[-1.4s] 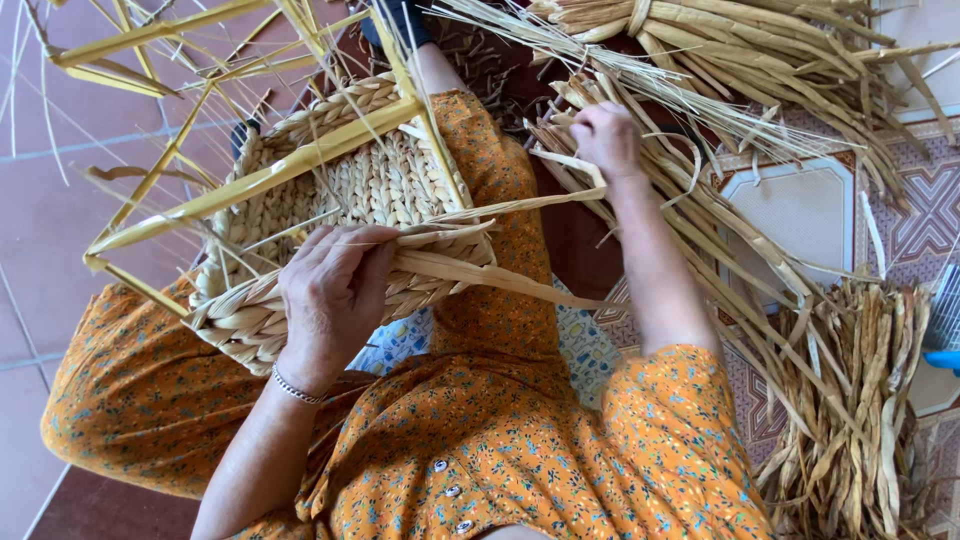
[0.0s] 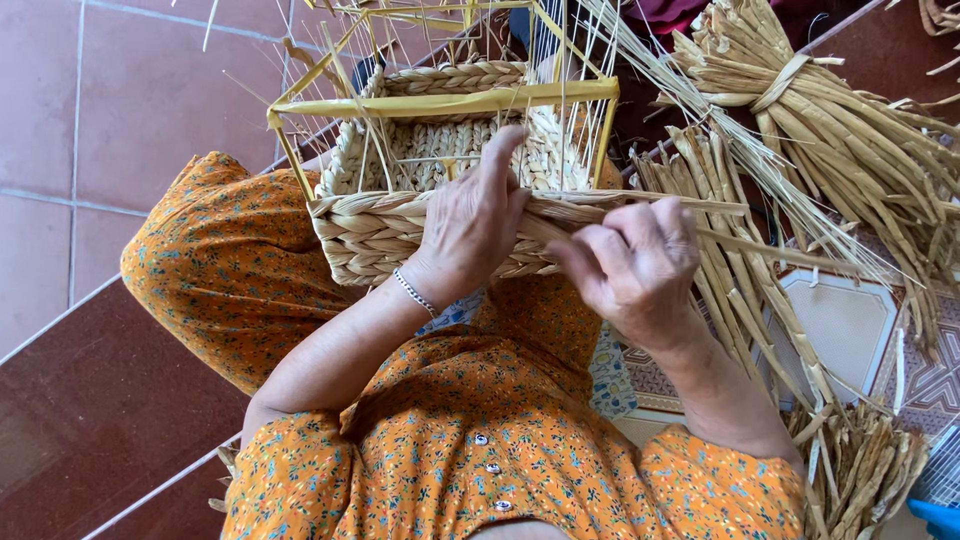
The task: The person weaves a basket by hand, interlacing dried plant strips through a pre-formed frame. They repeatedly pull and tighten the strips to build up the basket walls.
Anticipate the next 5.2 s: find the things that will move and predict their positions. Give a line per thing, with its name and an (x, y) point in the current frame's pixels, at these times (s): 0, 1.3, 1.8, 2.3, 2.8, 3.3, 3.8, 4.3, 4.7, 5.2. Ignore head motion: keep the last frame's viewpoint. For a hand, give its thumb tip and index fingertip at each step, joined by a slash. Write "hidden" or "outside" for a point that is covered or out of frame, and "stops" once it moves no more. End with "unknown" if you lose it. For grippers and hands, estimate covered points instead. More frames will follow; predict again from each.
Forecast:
woven basket with yellow frame: (450, 172) (463, 175) (465, 171) (459, 161) (460, 168) (460, 177) (449, 188) (452, 179) (447, 175) (345, 187)
dried plant weaving strips: (645, 222) (648, 209) (701, 180) (683, 210) (705, 223) (636, 107) (597, 111) (556, 127) (641, 186) (552, 183)
left hand: (522, 193)/(515, 136) (575, 217)/(593, 157) (549, 236)/(559, 224) (571, 177)/(541, 113) (561, 191)/(575, 160) (569, 196)/(549, 147) (571, 214)/(565, 204) (605, 201)/(569, 200) (596, 179)/(565, 204) (448, 151)/(429, 174)
right hand: (549, 240)/(587, 236) (646, 193)/(640, 205) (572, 201)/(626, 189) (613, 214)/(657, 197) (688, 247)/(690, 220) (643, 147)/(652, 135) (589, 173)/(565, 141) (631, 193)/(617, 176) (723, 161)/(703, 164) (631, 158)/(613, 162)

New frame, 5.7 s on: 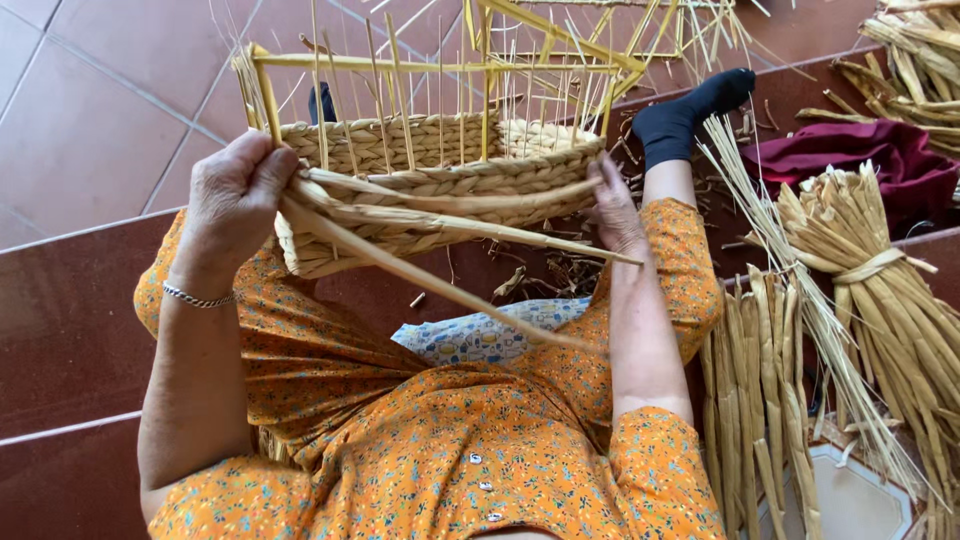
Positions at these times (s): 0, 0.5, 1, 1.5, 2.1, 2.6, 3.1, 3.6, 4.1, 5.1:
woven basket with yellow frame: (438, 172) (506, 175) (509, 187) (531, 195) (503, 178) (510, 172) (509, 176) (499, 176) (510, 178) (517, 177)
dried plant weaving strips: (442, 225) (479, 244) (473, 256) (463, 296) (462, 191) (470, 182) (476, 129) (466, 179) (446, 236) (551, 152)
left hand: (296, 149)/(295, 162) (348, 167)/(337, 180) (356, 179)/(347, 157) (401, 180)/(402, 179) (394, 181)/(399, 170) (408, 178)/(406, 167) (420, 195)/(415, 184) (392, 185)/(394, 177) (408, 188)/(399, 184) (428, 221)/(435, 194)
right hand: (594, 168)/(595, 156) (653, 216)/(659, 200) (648, 224)/(657, 210) (426, 298)/(444, 267) (476, 179)/(476, 173) (465, 184)/(471, 171) (377, 157)/(370, 143) (461, 182)/(472, 170) (417, 198)/(438, 198) (433, 183)/(429, 171)

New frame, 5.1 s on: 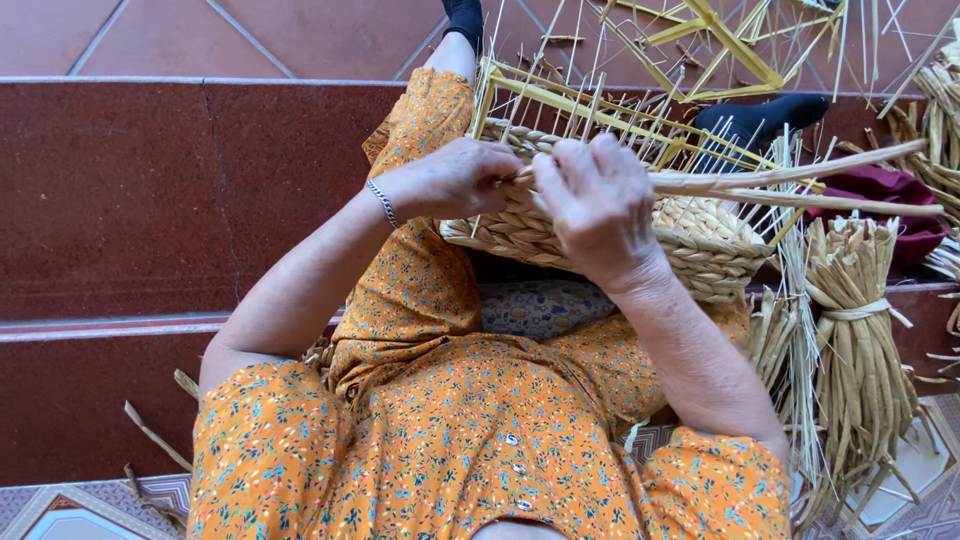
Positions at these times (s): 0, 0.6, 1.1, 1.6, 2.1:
dried plant weaving strips: (675, 183) (565, 227) (575, 260) (594, 185) (596, 231)
left hand: (506, 209)/(520, 182) (502, 190)/(502, 184) (526, 164)/(532, 115) (526, 199)/(541, 177) (548, 204)/(543, 189)
right hand: (546, 179)/(547, 167) (531, 173)/(560, 171) (549, 207)/(565, 197) (605, 189)/(611, 177) (602, 191)/(596, 207)

